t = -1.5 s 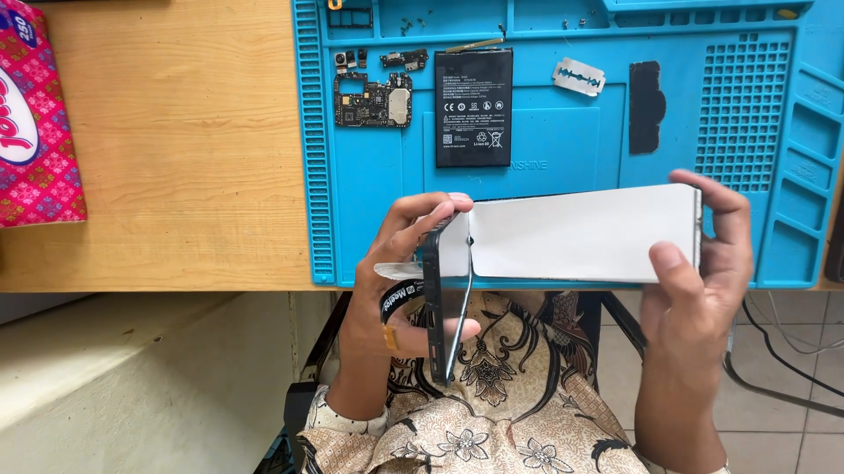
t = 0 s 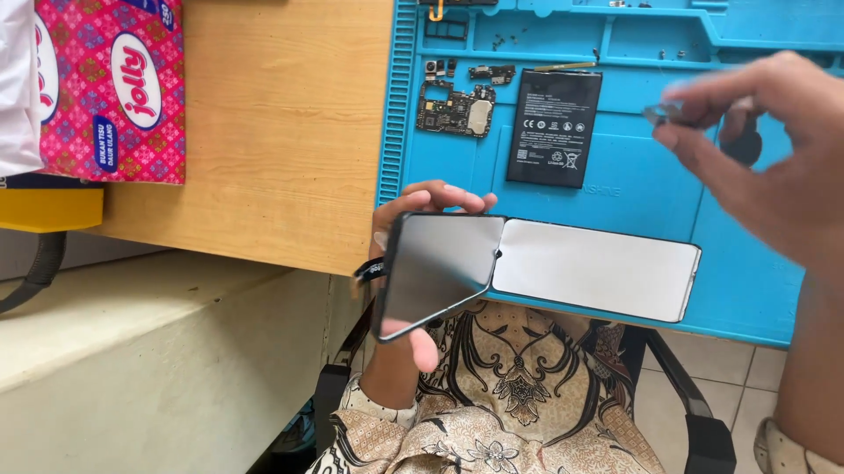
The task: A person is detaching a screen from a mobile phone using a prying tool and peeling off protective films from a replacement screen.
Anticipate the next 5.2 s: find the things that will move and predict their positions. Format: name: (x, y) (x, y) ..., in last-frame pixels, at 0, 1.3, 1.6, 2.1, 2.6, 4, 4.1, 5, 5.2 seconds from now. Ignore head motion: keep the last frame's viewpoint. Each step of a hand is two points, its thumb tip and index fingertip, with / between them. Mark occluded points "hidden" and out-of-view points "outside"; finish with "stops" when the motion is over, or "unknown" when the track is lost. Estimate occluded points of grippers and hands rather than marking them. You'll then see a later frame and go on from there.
black phone body with reflective face: (435, 270) (400, 252) (398, 253) (394, 255) (392, 254) (397, 258) (396, 258) (402, 255) (405, 251)
silver razor blade: (663, 113) hidden hidden (443, 215) (444, 215) (447, 218) (448, 219) (475, 210) (486, 214)
left hand: (420, 367)/(423, 203) (402, 324)/(403, 176) (404, 338)/(401, 192) (405, 335)/(393, 202) (404, 329)/(395, 204) (410, 328)/(406, 205) (408, 325)/(405, 204) (400, 319)/(406, 199) (391, 318)/(412, 182)
right hand: (658, 133)/(669, 98) (446, 205)/(451, 207) (445, 211)/(447, 213) (439, 208)/(445, 214) (442, 206)/(448, 211) (439, 215)/(451, 216) (439, 218)/(451, 217) (457, 211)/(468, 208) (479, 221)/(489, 218)

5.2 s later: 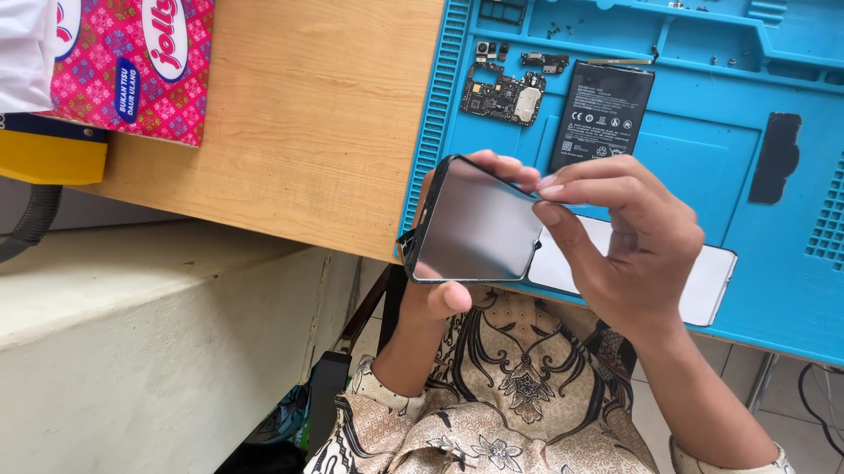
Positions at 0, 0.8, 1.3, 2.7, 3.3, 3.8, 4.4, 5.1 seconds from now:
black phone body with reflective face: (472, 224) (494, 228) (520, 244) (474, 177) (469, 215) (460, 204) (461, 206) (453, 214)
silver razor blade: (543, 198) (656, 236) (591, 235) hidden hidden hidden hidden hidden
left hand: (459, 291)/(480, 155) (463, 315)/(466, 135) (531, 314)/(540, 186) (460, 238)/(498, 131) (479, 291)/(486, 150) (466, 277)/(465, 142) (467, 281)/(472, 143) (465, 281)/(475, 148)
right hand: (538, 203)/(553, 200) (634, 238)/(662, 226) (543, 288)/(575, 208) (539, 284)/(572, 212) (539, 285)/(572, 214) (552, 271)/(574, 220) (557, 267)/(574, 220) (566, 288)/(596, 228)

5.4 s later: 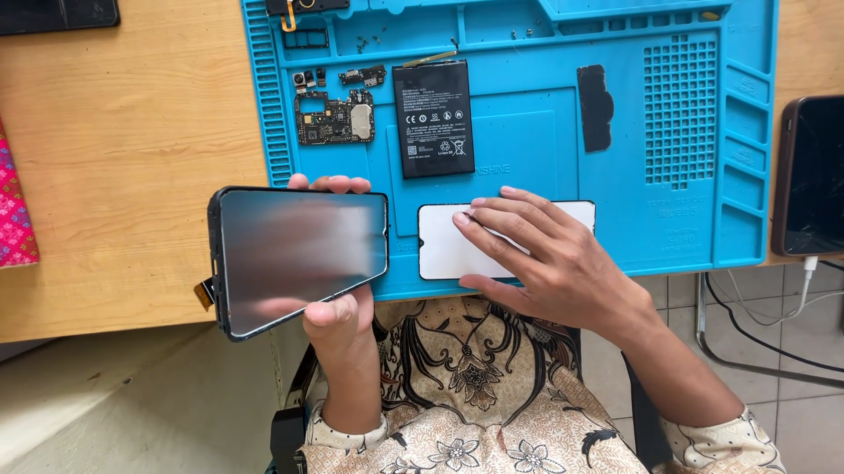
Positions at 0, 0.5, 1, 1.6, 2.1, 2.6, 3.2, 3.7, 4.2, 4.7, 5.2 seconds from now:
black phone body with reflective face: (301, 257) (279, 270) (447, 321) (482, 373) (369, 318) (354, 291) (407, 310) (475, 384) (480, 386) (479, 379) (485, 367)
silver razor blade: hidden (551, 249) (573, 306) (563, 333) (601, 108) (650, 68) (645, 69) stops
flat black prying tool: (595, 108) (595, 108) (595, 108) (595, 108) (595, 108) (595, 108) (585, 107) (580, 314) (591, 323) (574, 315) (590, 294)
left hand: (321, 325)/(308, 185) (240, 340)/(292, 206) (358, 310)/(493, 271) (403, 364)/(535, 308) (292, 310)/(408, 250) (276, 279)/(382, 219) (335, 291)/(432, 227) (409, 362)/(507, 281) (418, 367)/(514, 285) (433, 356)/(515, 279) (447, 336)/(524, 272)
right hand: (457, 283)/(454, 222) (539, 249)/(540, 232) (567, 293)/(578, 284) (578, 313)/(587, 301) (613, 105)/(616, 94) (642, 78)/(681, 42) (580, 131)/(590, 77) (601, 334)/(589, 302) (573, 343)/(569, 316) (559, 310)/(566, 299) (556, 293)/(563, 284)

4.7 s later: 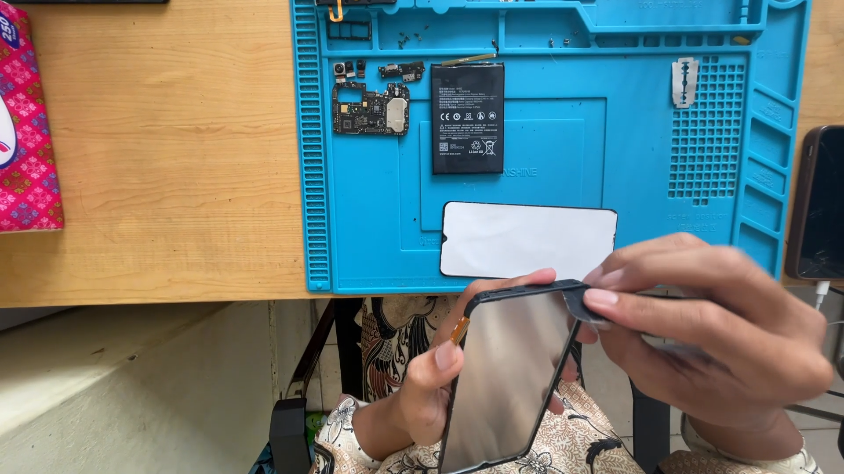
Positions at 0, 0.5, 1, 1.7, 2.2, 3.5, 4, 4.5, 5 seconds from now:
black phone body with reflective face: (505, 373) (510, 362) (509, 361) (509, 353) (508, 351) (526, 346) (520, 355) (518, 351) (498, 355)
flat black prying tool: (609, 313) (625, 294) (620, 291) (625, 272) (616, 277) (600, 270) (597, 287) (585, 298) (578, 305)
left hand: (464, 346)/(542, 279) (477, 327)/(551, 273) (480, 325)/(557, 270) (491, 315)/(566, 277) (489, 308)/(570, 294) (505, 292)/(582, 304) (507, 306)/(573, 297) (509, 316)/(572, 296) (483, 321)/(552, 295)
right hand: (594, 308)/(603, 297) (591, 292)/(599, 283) (582, 294)/(589, 280) (578, 297)/(584, 284) (584, 291)/(579, 278) (558, 282)/(569, 277) (577, 297)/(563, 280) (593, 314)/(590, 295) (596, 319)/(604, 302)

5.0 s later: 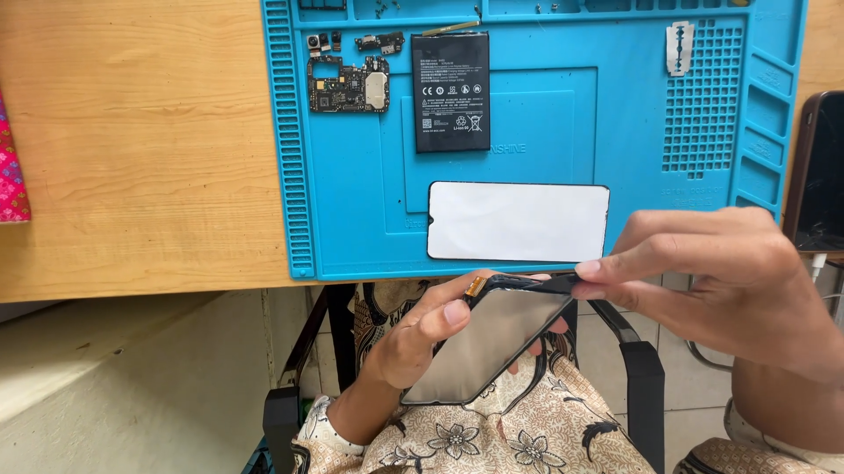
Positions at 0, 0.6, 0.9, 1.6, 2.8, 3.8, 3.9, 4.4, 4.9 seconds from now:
black phone body with reflective face: (488, 338) (488, 340) (475, 330) (478, 330) (507, 366) (502, 338) (505, 330) (481, 306) (484, 314)
flat black prying tool: (570, 284) (586, 300) (571, 282) (568, 287) (581, 335) (565, 316) (562, 306) (576, 274) (562, 276)
left hand: (471, 304)/(544, 275) (468, 303)/(537, 285) (456, 301)/(523, 280) (469, 300)/(523, 281) (494, 413)/(541, 311) (459, 377)/(538, 302) (459, 374)/(532, 294) (434, 299)/(514, 273) (433, 256)/(529, 251)
right hand: (589, 299)/(597, 280) (601, 318)/(611, 299) (572, 303)/(587, 278) (588, 308)/(584, 278) (614, 380)/(577, 373) (592, 316)/(578, 306) (586, 303)/(570, 300) (564, 294)/(568, 260) (569, 278)/(579, 262)

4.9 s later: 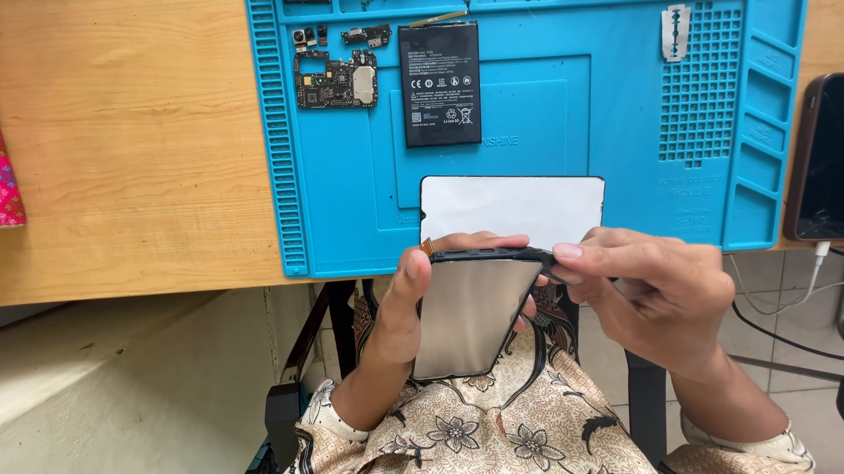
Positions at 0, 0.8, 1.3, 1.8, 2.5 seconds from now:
black phone body with reflective face: (475, 309) (472, 313) (482, 326) (470, 332) (504, 347)
flat black prying tool: (554, 270) (541, 274) (550, 306) (542, 311) (562, 355)
left hand: (422, 253)/(521, 245) (444, 261)/(525, 262) (436, 312)/(527, 289) (437, 294)/(524, 295) (452, 331)/(539, 324)
right hand: (561, 271)/(570, 256) (558, 280)/(548, 267) (545, 319)/(561, 296) (538, 333)/(548, 300) (572, 386)/(560, 373)

